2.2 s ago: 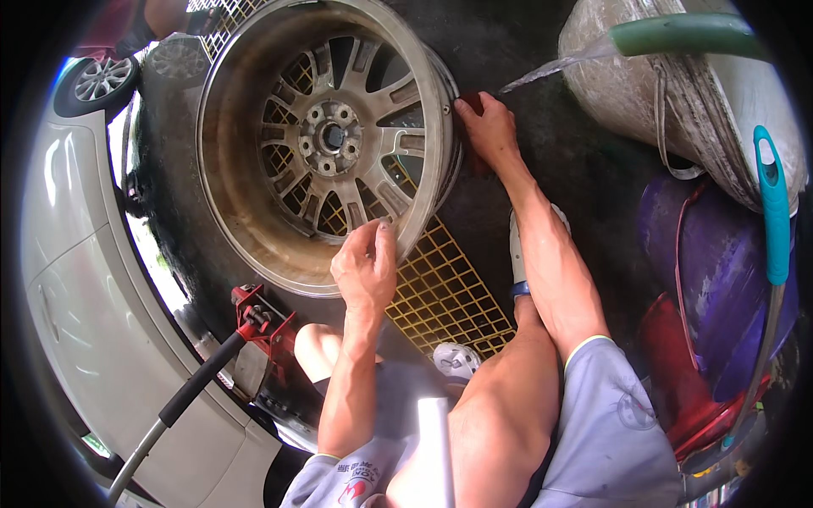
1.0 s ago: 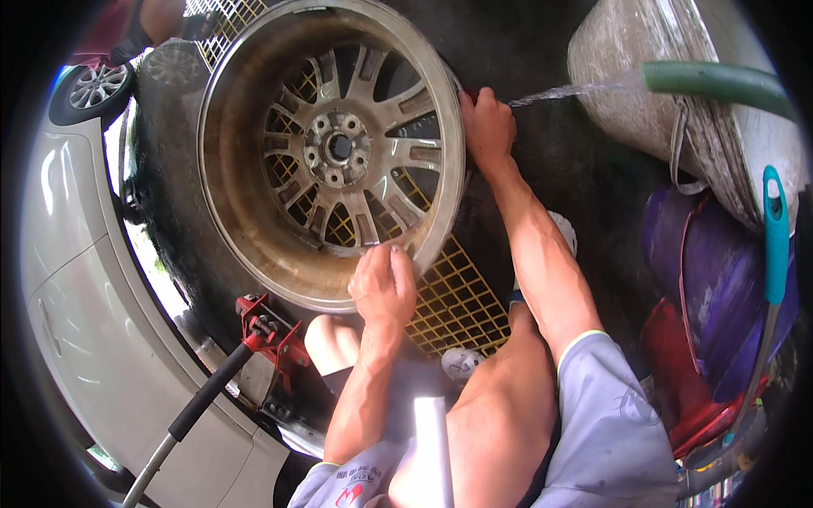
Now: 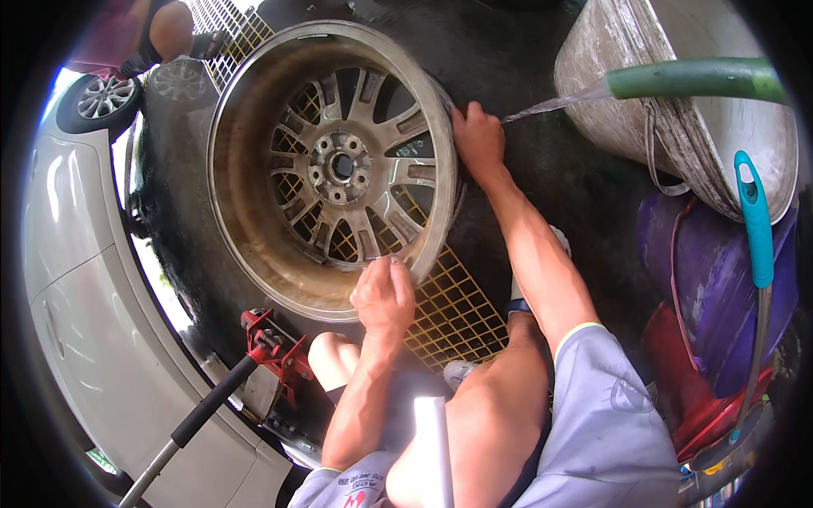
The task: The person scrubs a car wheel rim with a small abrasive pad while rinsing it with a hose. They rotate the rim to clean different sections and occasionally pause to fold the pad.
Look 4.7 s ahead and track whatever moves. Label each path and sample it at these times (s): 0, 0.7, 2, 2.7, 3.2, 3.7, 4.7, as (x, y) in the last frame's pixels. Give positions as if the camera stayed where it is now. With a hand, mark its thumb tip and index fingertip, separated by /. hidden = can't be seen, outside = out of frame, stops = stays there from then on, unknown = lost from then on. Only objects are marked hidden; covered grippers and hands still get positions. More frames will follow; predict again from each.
red-brown abrasive pad with dark green block: (462, 114) (459, 103) (456, 121) (452, 94) (459, 131) (461, 113) (461, 133)
right hand: (454, 108)/(470, 119) (452, 102)/(467, 107) (447, 112)/(461, 117) (447, 95)/(462, 102) (450, 117)/(463, 124) (450, 113)/(466, 120) (452, 126)/(467, 135)

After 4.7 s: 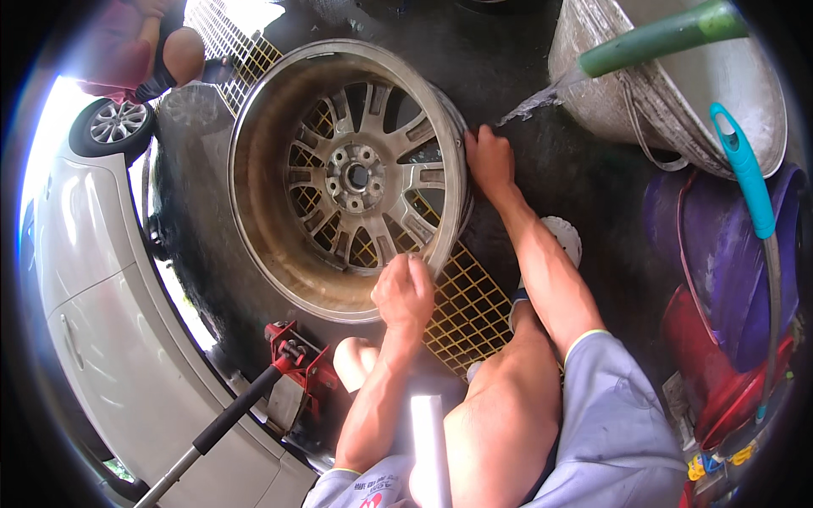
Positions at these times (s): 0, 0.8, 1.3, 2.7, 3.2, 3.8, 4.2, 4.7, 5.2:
red-brown abrasive pad with dark green block: (474, 137) (476, 139) (473, 115) (482, 165) (479, 129) (482, 154) (481, 157) (484, 134) (485, 172)
right hand: (465, 130)/(480, 139) (466, 134)/(480, 138) (468, 117)/(483, 126) (471, 156)/(487, 160) (472, 130)/(489, 134) (474, 147)/(489, 151) (471, 150)/(486, 155) (475, 132)/(489, 137) (477, 163)/(492, 168)

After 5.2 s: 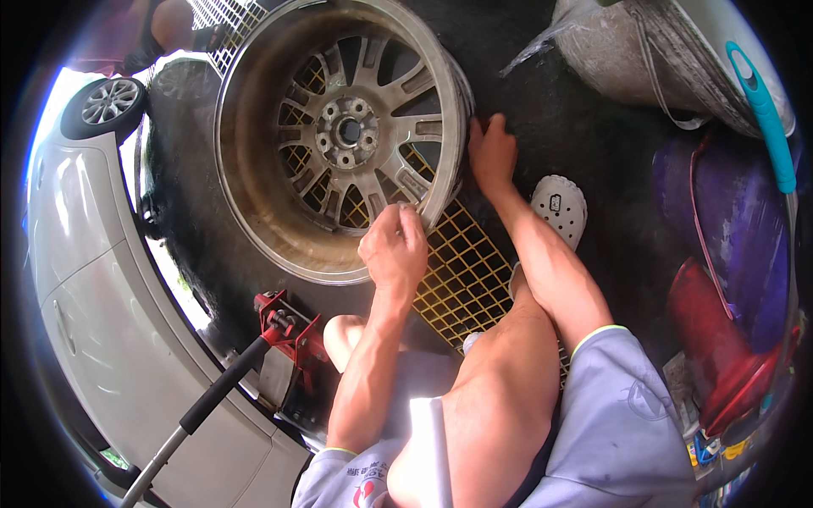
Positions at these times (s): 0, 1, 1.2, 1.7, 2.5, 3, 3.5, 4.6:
red-brown abrasive pad with dark green block: (483, 127) (481, 90) (478, 122) (477, 116) (530, 159) (529, 191) (545, 186) (487, 133)
left hand: (405, 205)/(409, 216) (406, 204)/(412, 209) (400, 206)/(403, 206) (401, 206)/(404, 207) (515, 209)/(470, 172) (519, 168)/(507, 157) (504, 157)/(521, 184) (408, 223)/(398, 208)
right hand: (474, 117)/(490, 124) (473, 89)/(489, 95) (466, 109)/(483, 114) (467, 109)/(484, 112) (553, 141)/(544, 127) (564, 202)/(549, 165) (551, 170)/(539, 175) (488, 125)/(505, 115)

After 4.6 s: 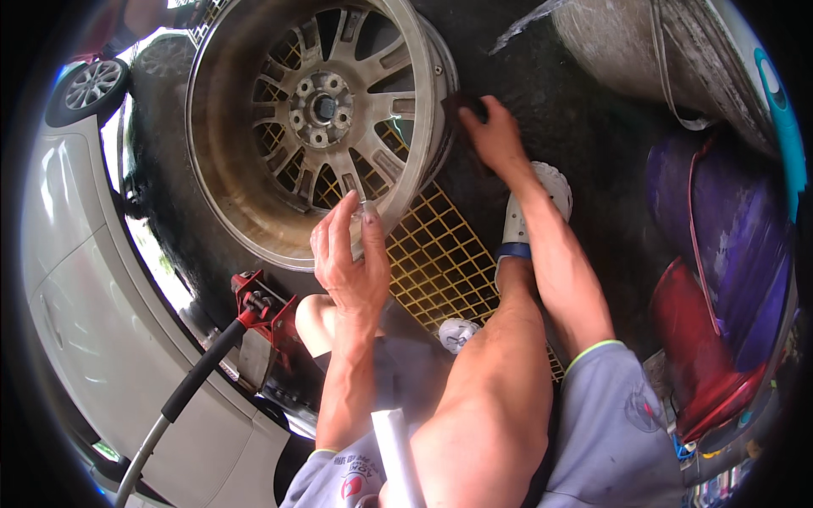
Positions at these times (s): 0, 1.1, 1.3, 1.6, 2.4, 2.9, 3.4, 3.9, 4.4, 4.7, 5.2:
red-brown abrasive pad with dark green block: (465, 114) (461, 112) (462, 111) (463, 85) (458, 104) (458, 68) (460, 81) (458, 113) (462, 99) (460, 109) (460, 81)
left hand: (372, 214)/(361, 197) (363, 212)/(363, 213) (364, 212)/(363, 214) (364, 212)/(364, 213) (362, 213)/(363, 219) stops
right hand: (466, 106)/(485, 96) (452, 102)/(469, 108) (451, 99)/(467, 106) (451, 80)/(466, 88) (452, 90)/(461, 101) (454, 69)/(463, 83) (451, 79)/(461, 89) (453, 96)/(462, 105) (456, 85)/(465, 97) (453, 95)/(463, 106) (453, 81)/(463, 91)

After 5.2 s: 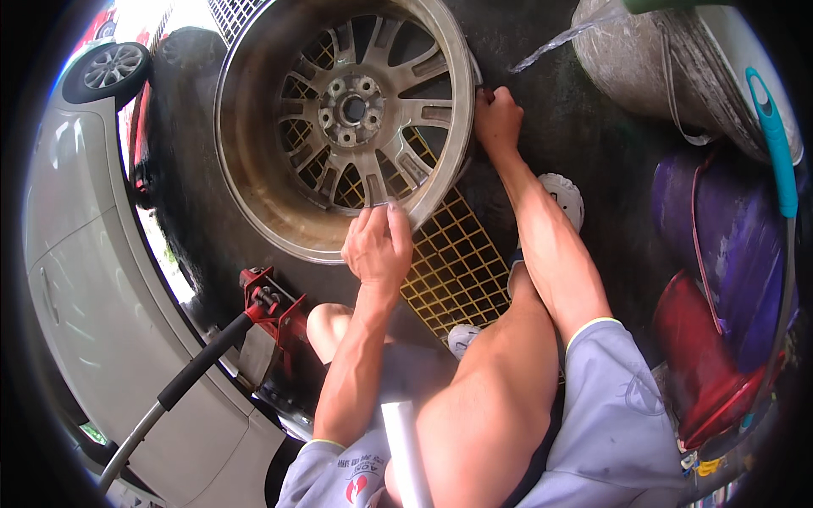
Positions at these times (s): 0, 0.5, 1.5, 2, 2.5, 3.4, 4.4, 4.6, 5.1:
red-brown abrasive pad with dark green block: (486, 98) (474, 156) (484, 141) (487, 120) (481, 133) (482, 127) (484, 124) (482, 137) (488, 133)
right hand: (480, 97)/(488, 107) (472, 139)/(479, 148) (475, 128)/(484, 140) (479, 119)/(485, 130) (478, 121)/(485, 131) (474, 122)/(487, 127) (477, 122)/(486, 131) stops

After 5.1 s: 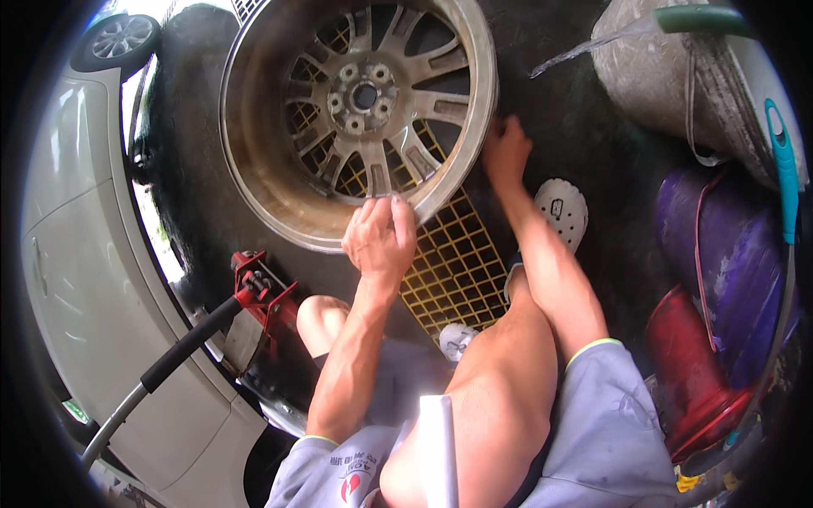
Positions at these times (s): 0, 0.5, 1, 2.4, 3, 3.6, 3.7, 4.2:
red-brown abrasive pad with dark green block: (497, 128) (486, 125) (484, 120) (472, 180) (493, 58) (520, 83) (540, 115) (517, 88)
left hand: (394, 201)/(395, 212) (387, 208)/(391, 212) (385, 208)/(391, 209) (248, 117)/(237, 126) (257, 185)/(257, 203) (272, 223)/(260, 247) (290, 207)/(279, 232) (494, 124)/(469, 83)
right hand: (490, 120)/(495, 129) (482, 114)/(492, 122) (482, 105)/(492, 111) (452, 141)/(481, 145) (469, 39)/(483, 43) (495, 38)/(520, 38) (522, 69)/(534, 79) (508, 79)/(511, 83)

